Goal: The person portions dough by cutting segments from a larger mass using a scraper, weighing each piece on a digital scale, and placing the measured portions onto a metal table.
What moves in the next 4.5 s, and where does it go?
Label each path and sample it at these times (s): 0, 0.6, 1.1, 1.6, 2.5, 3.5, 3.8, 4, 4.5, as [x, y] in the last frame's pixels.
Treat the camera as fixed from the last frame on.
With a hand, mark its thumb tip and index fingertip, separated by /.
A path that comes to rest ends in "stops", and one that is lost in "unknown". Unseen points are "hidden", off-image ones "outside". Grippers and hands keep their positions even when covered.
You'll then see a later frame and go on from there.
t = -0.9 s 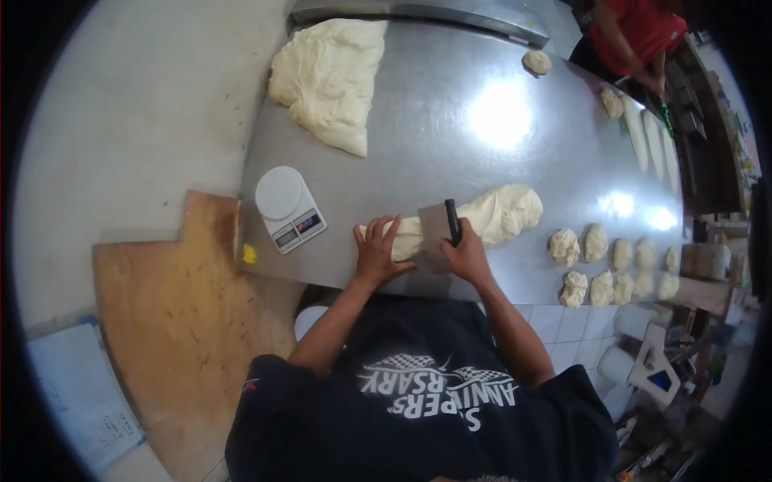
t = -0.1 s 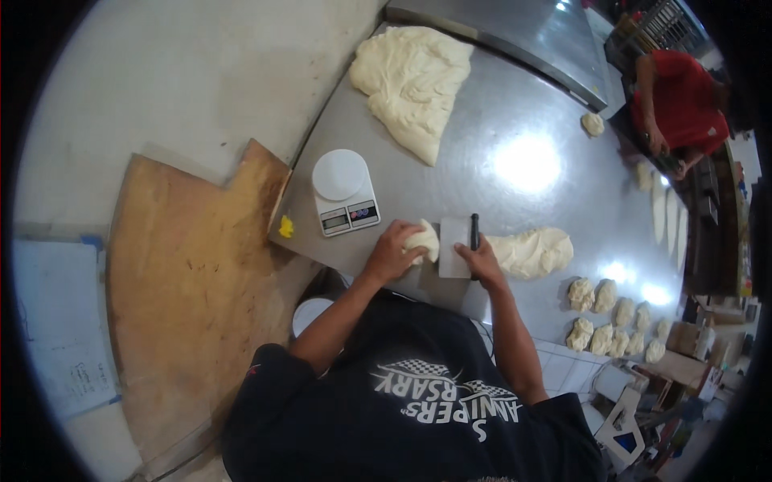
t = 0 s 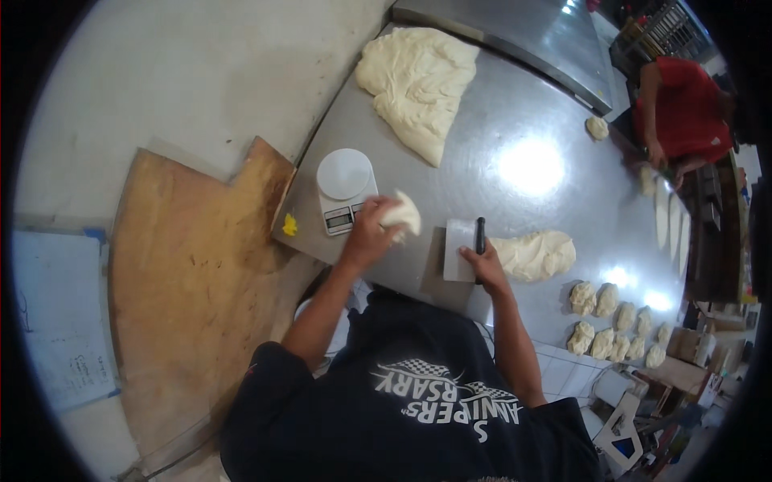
metal dough scraper with black handle: [464, 249] [472, 249] [489, 256] [479, 263] [465, 253] [455, 243] [456, 242] [458, 252] [481, 260]
fist-sized dough portion: [402, 214] [344, 171] stops
left hand: [403, 227]/[400, 204] [413, 233]/[415, 224] [443, 250]/[440, 246] [456, 270]/[451, 261] [406, 215]/[407, 201] [434, 243]/[433, 233] [357, 169]/[349, 153] [389, 192]/[384, 170] [454, 252]/[457, 241]
right hand: [461, 247]/[467, 242] [471, 248]/[471, 241] [488, 254]/[490, 245] [480, 266]/[494, 256] [461, 250]/[466, 244] [450, 252]/[468, 246] [450, 251]/[466, 248] [454, 252]/[462, 246] [477, 259]/[483, 251]

